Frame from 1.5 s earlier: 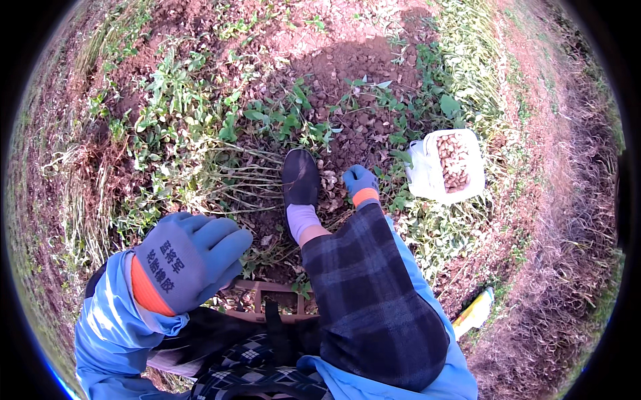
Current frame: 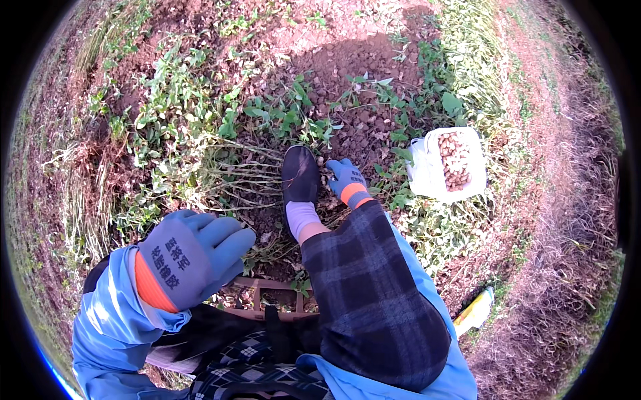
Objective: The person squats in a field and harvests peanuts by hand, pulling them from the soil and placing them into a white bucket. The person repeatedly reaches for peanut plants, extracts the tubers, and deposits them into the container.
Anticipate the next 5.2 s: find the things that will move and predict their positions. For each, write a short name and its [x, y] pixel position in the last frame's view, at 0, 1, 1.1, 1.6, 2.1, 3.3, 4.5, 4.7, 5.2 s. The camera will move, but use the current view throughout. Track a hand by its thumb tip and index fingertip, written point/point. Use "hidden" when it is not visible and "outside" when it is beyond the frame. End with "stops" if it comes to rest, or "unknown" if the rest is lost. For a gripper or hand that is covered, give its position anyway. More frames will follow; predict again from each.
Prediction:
handful of peanut pods: hidden hidden hidden [353, 166] hidden hidden [329, 173] hidden hidden
left hand: [233, 268]/[245, 238] [237, 271]/[250, 240] [235, 270]/[247, 239] [237, 280]/[251, 249] [231, 277]/[245, 247] [232, 275]/[244, 244] [238, 276]/[255, 245] [231, 277]/[243, 249] [236, 282]/[249, 253]
right hand: [333, 179]/[330, 164] [323, 183]/[327, 167] [322, 182]/[327, 167] [342, 168]/[344, 163] [322, 165]/[320, 154] [352, 174]/[352, 169] [326, 176]/[326, 173] [360, 165]/[358, 162] [375, 178]/[374, 172]

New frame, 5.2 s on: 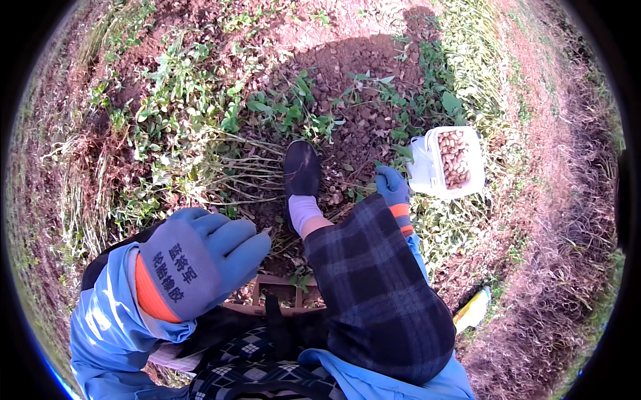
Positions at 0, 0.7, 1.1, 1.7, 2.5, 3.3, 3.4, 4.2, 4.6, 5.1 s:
uprooted peanut plant bunch: [252, 167] [264, 207] [295, 184] [309, 144] [302, 155] [292, 160] [292, 160] [317, 185] stops
left hand: [243, 273]/[258, 243] [247, 217]/[255, 192] [269, 203]/[280, 172] [294, 178]/[299, 123] [301, 128]/[295, 100] [273, 175]/[272, 170] [272, 176]/[267, 173] [301, 189]/[309, 165] [291, 268]/[318, 245] [273, 205]/[297, 177]
right hand: [379, 175]/[378, 169] [373, 180]/[373, 174] [371, 148]/[374, 147] [372, 129]/[367, 130] [373, 168]/[365, 173] [364, 177]/[362, 187] [361, 177]/[363, 180] [342, 176]/[349, 177] [356, 178]/[351, 174] [340, 177]/[339, 177]

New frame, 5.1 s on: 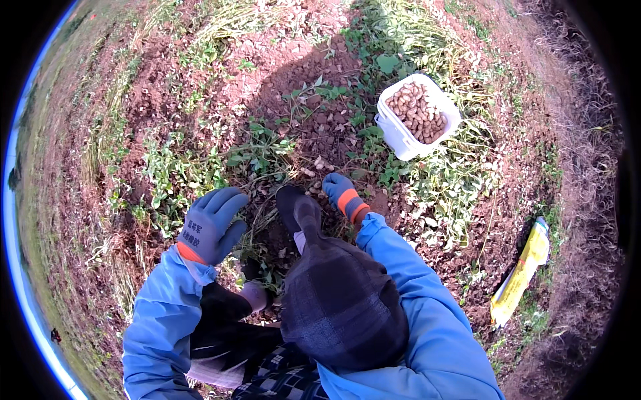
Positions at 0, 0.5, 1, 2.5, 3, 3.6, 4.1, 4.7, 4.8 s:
uprooted peanut plant bunch: [264, 203] [276, 187] [284, 242] [262, 247] stops
left hand: [240, 224]/[244, 197] [263, 196]/[267, 180] [276, 229]/[278, 219] [254, 270]/[267, 251] [246, 275]/[257, 254] [231, 257]/[242, 241] [231, 258]/[240, 239] [230, 260]/[241, 242] [231, 262]/[242, 244]
right hand: [323, 184]/[323, 185] [336, 191]/[331, 179] [332, 191]/[333, 183] [327, 198]/[332, 197] [318, 208]/[326, 201] [315, 196]/[322, 197] [314, 212]/[315, 213] [305, 192]/[322, 183] [306, 192]/[322, 184]

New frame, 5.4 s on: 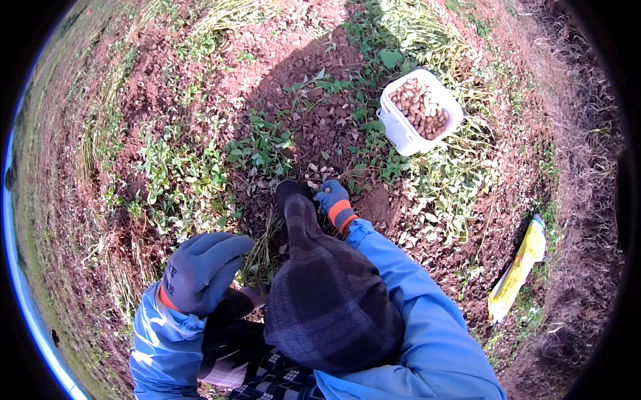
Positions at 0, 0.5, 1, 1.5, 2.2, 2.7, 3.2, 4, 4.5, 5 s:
handful of peanut pods: [327, 189] [349, 186] [310, 187] [274, 201] [432, 104] hidden hidden hidden hidden hidden
left hand: [236, 262]/[245, 242] [236, 261]/[247, 241] [252, 234]/[255, 206] [265, 213]/[268, 202] [250, 214]/[251, 201] [238, 218]/[238, 203] [239, 227]/[243, 211] [235, 228]/[239, 213] [235, 231]/[239, 216] [240, 231]/[245, 214]
right hand: [316, 195]/[320, 189] [338, 190]/[338, 185] [298, 195]/[295, 190] [265, 215]/[260, 203] [421, 102]/[423, 95] [345, 189]/[345, 188] [331, 190]/[337, 181] [341, 196]/[336, 190] [316, 195]/[327, 182] [320, 190]/[325, 186]

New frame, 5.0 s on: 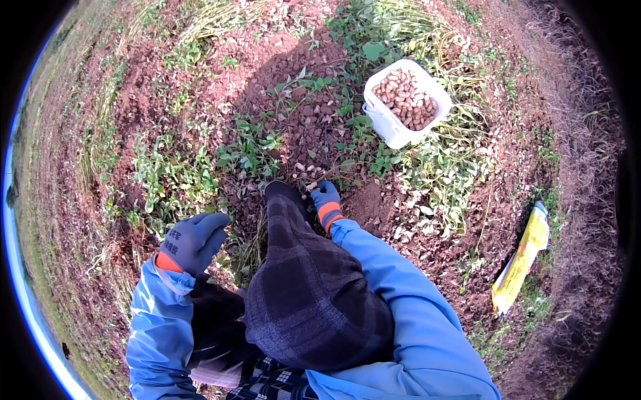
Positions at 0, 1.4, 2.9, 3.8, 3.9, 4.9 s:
handful of peanut pods: [322, 189] [328, 206] hidden hidden hidden hidden
right hand: [310, 189]/[315, 185] [324, 196]/[326, 192] [386, 96]/[395, 91] [310, 167]/[310, 160] [310, 167]/[311, 160] [316, 159]/[318, 160]

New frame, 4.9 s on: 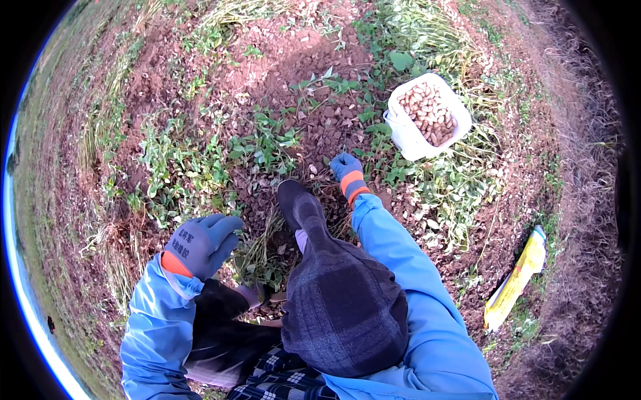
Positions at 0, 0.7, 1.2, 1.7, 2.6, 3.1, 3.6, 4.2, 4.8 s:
handful of peanut pods: hidden [346, 151] hidden hidden hidden [314, 169] hidden hidden [314, 173]
right hand: [331, 162]/[332, 163] [350, 142]/[342, 138] [317, 174]/[325, 176] [312, 173]/[327, 175] [310, 179]/[325, 179] [311, 183]/[321, 178] [319, 160]/[323, 163] [314, 169]/[315, 162] [312, 174]/[314, 169]

